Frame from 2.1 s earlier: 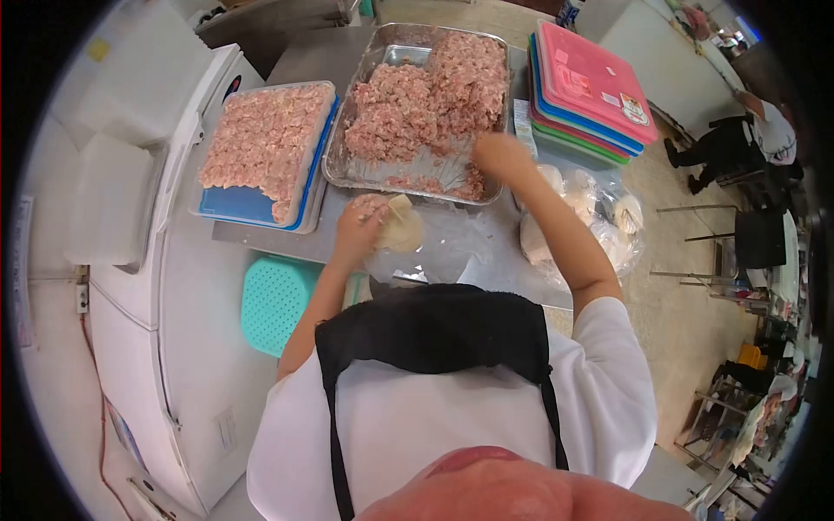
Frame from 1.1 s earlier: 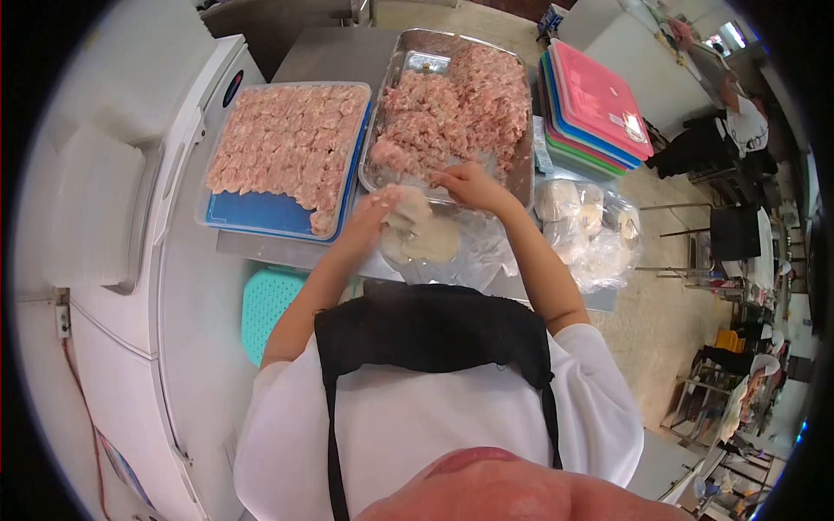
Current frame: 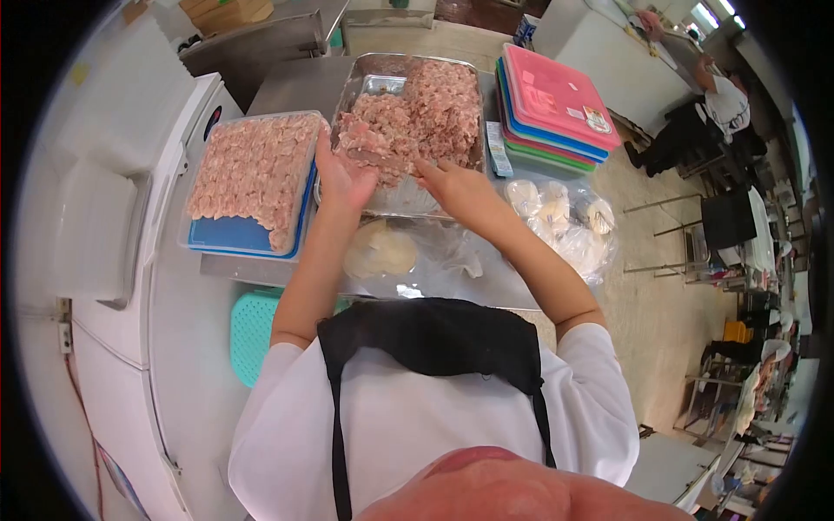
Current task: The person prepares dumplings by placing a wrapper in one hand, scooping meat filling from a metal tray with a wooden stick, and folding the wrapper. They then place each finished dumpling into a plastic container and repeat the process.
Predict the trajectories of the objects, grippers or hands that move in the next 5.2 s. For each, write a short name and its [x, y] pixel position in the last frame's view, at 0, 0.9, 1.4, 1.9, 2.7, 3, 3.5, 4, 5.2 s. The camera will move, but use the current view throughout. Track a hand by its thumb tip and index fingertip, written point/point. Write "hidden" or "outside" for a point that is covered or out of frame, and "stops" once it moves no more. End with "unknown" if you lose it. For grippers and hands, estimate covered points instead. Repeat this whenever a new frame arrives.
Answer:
wooden spreading stick: [391, 163] [419, 148] [442, 149] [407, 175] [252, 243] [235, 248] [349, 246] [383, 242] [436, 206]
dumpling wrapper with meat filling: [357, 150] [370, 155] [378, 158] [366, 169] [245, 224] [218, 233] [231, 219] [247, 217] [251, 223]
left hand: [323, 130]/[354, 119] [387, 168]/[383, 152] [401, 178]/[397, 133] [384, 191]/[378, 159] [254, 253]/[251, 231] [227, 264]/[231, 232] [231, 238]/[226, 208] [253, 223]/[239, 190] [394, 257]/[396, 246]
right hand: [426, 183]/[427, 168] [450, 164]/[444, 148] [474, 169]/[465, 157] [442, 187]/[436, 170] [279, 267]/[282, 245] [251, 270]/[260, 251] [361, 272]/[366, 265] [399, 269]/[402, 261] [458, 206]/[466, 205]

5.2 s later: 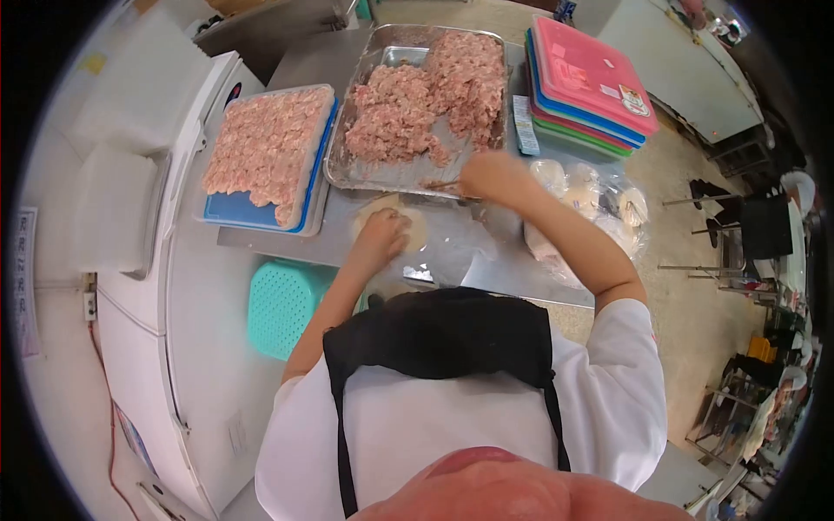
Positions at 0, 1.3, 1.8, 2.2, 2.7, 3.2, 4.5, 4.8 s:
wooden spreading stick: [447, 184] [440, 169] [426, 187] [412, 180] [455, 174] [432, 184] [429, 137] [419, 158]
dumpling wrapper with meat filling: hidden [383, 216] [382, 218] [386, 205] [379, 217] [385, 205] [402, 166] [391, 165]
left hand: [403, 235]/[405, 223] [368, 211]/[366, 204] [376, 208]/[383, 205] [379, 213]/[376, 202] [366, 230]/[367, 219] [374, 221]/[376, 203] [390, 155]/[402, 151] [381, 157]/[394, 154]
right hand: [470, 184]/[480, 183] [447, 174]/[459, 176] [440, 189]/[448, 189] [422, 183]/[434, 185] [464, 177]/[480, 178] [445, 181]/[464, 184] [432, 156]/[428, 161] [413, 178]/[414, 177]

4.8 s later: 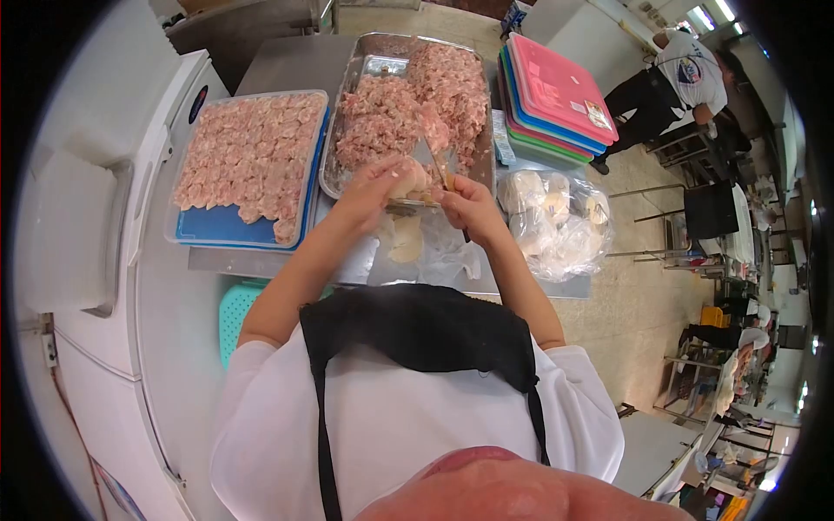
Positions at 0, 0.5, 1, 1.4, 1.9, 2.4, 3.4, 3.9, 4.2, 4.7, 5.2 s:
wooden spreading stick: [440, 172] [451, 155] [414, 151] [436, 160] [416, 191] [429, 155] [381, 185] [404, 177] [411, 166] [433, 173] [417, 152]
dumpling wrapper with meat filling: [409, 178] [392, 157] [383, 137] [375, 145] [315, 144] [385, 147] [326, 164] [327, 168] [330, 180] [381, 186] [354, 166]
left hand: [407, 170]/[416, 168] [367, 142]/[387, 134] [329, 121]/[371, 110] [329, 126]/[374, 119] [333, 145]/[309, 120] [408, 163]/[409, 139] [360, 171]/[340, 150] [358, 171]/[339, 154] [357, 188]/[343, 173] [409, 206]/[397, 177] [384, 190]/[367, 142]
right hand: [436, 192]/[433, 190] [462, 167]/[448, 178] [433, 176]/[431, 160] [467, 177]/[461, 160] [433, 186]/[446, 188] [467, 166]/[459, 153] [399, 183]/[408, 182] [411, 176]/[424, 177] [441, 167]/[449, 179] [475, 180]/[462, 166] [464, 170]/[454, 158]

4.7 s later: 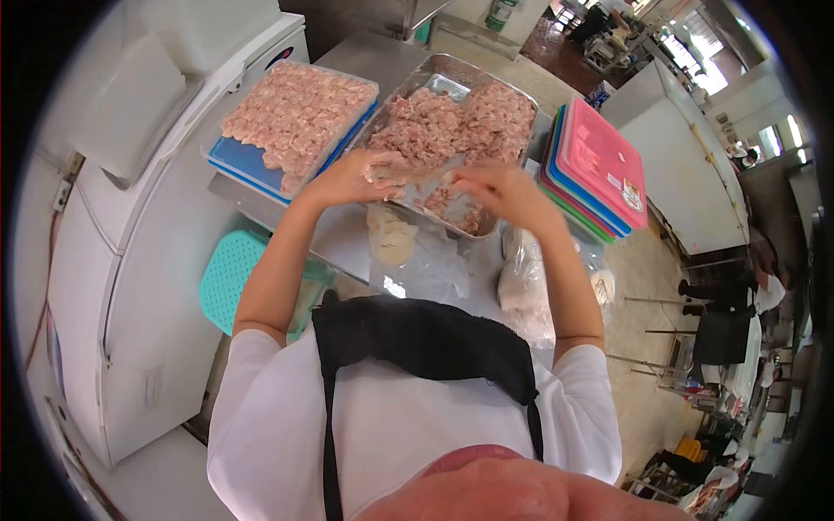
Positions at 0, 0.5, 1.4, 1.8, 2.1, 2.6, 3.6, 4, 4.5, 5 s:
wooden spreading stick: [427, 171] [413, 141] [253, 157] [236, 162] [339, 195] [384, 202] [465, 218] [473, 193] [446, 207] [443, 206]
dumpling wrapper with meat filling: [382, 172] [362, 143] [241, 148] [223, 148] [235, 140] [259, 158] hidden hidden hidden hidden
left hand: [397, 196]/[398, 168] [377, 170]/[381, 126] [243, 176]/[259, 145] [225, 171]/[238, 144] [232, 154]/[239, 128] [262, 168]/[263, 131] [315, 178]/[323, 158] [375, 250]/[377, 231] [405, 258]/[404, 241] [386, 238]/[389, 225]
right hand: [463, 189]/[458, 176] [447, 167]/[447, 159] [274, 174]/[286, 160] [250, 187]/[262, 171] [337, 232]/[348, 222] unknown

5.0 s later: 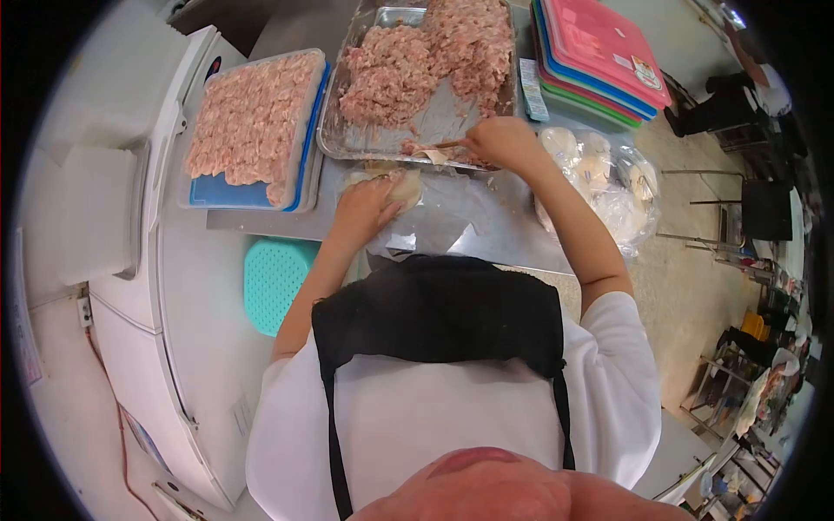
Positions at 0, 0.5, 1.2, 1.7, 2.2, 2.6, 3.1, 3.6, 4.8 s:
wooden spreading stick: [446, 145] [473, 134] [443, 93] [409, 111] [404, 113] [421, 111] [412, 120] [468, 107] [388, 110]
dumpling wrapper with meat filling: [401, 189] [389, 174] [432, 136] [393, 149] [397, 148] [387, 130] [358, 130] [319, 134] [330, 113]
left hand: [398, 202]/[395, 187] [426, 147]/[436, 141] [392, 140]/[390, 126] [379, 146]/[397, 129] [378, 142]/[397, 133] [363, 132]/[384, 124] [322, 115]/[354, 105] [309, 134]/[318, 116] [298, 107]/[321, 90]
right hand: [466, 143]/[481, 144] [502, 141]/[511, 144] [436, 135]/[442, 140] [407, 146]/[401, 142] [399, 153]/[416, 147] [400, 147]/[411, 150] [420, 146]/[425, 152] [466, 133]/[478, 135] [406, 119]/[411, 120]

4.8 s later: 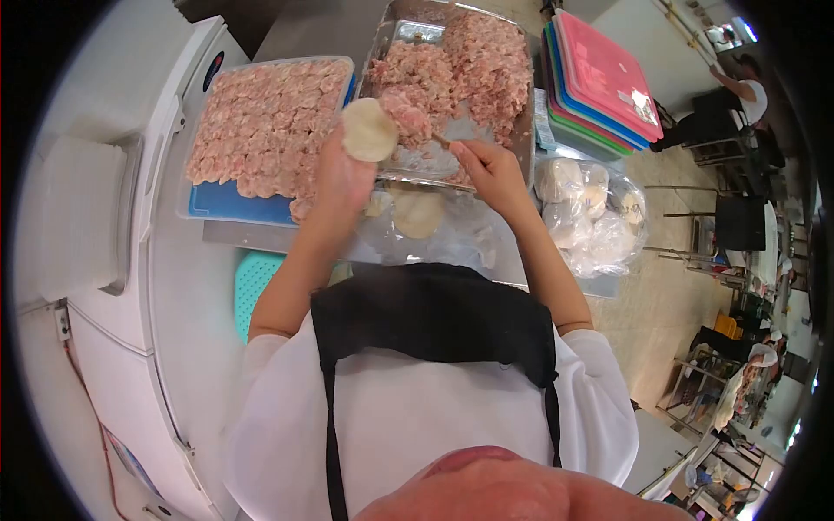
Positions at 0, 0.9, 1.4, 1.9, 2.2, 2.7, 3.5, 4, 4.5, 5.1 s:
wooden spreading stick: [435, 137] [491, 131] [486, 154] [490, 128] [510, 137] [492, 138] [470, 164] [278, 228] [238, 227] [463, 224]
dumpling wrapper with meat filling: [367, 130] [428, 121] [454, 150] [416, 118] [452, 135] [436, 137] [322, 151] [242, 205] [210, 209] [221, 187]
left hand: [338, 120]/[361, 104] [409, 101]/[428, 93] [469, 172]/[478, 132] [438, 142]/[420, 111] [480, 167]/[475, 113] [451, 163]/[436, 122] [338, 184]/[339, 137] [262, 227]/[253, 174] [226, 228]/[224, 191] [230, 198]/[213, 160]
right hand: [456, 149]/[454, 148] [523, 154]/[513, 139] [518, 172]/[501, 156] [511, 132]/[507, 122] [539, 159]/[529, 143] [533, 162]/[529, 142] [489, 189]/[495, 178] [323, 267]/[332, 237] [269, 260]/[276, 231] [464, 265]/[461, 246]

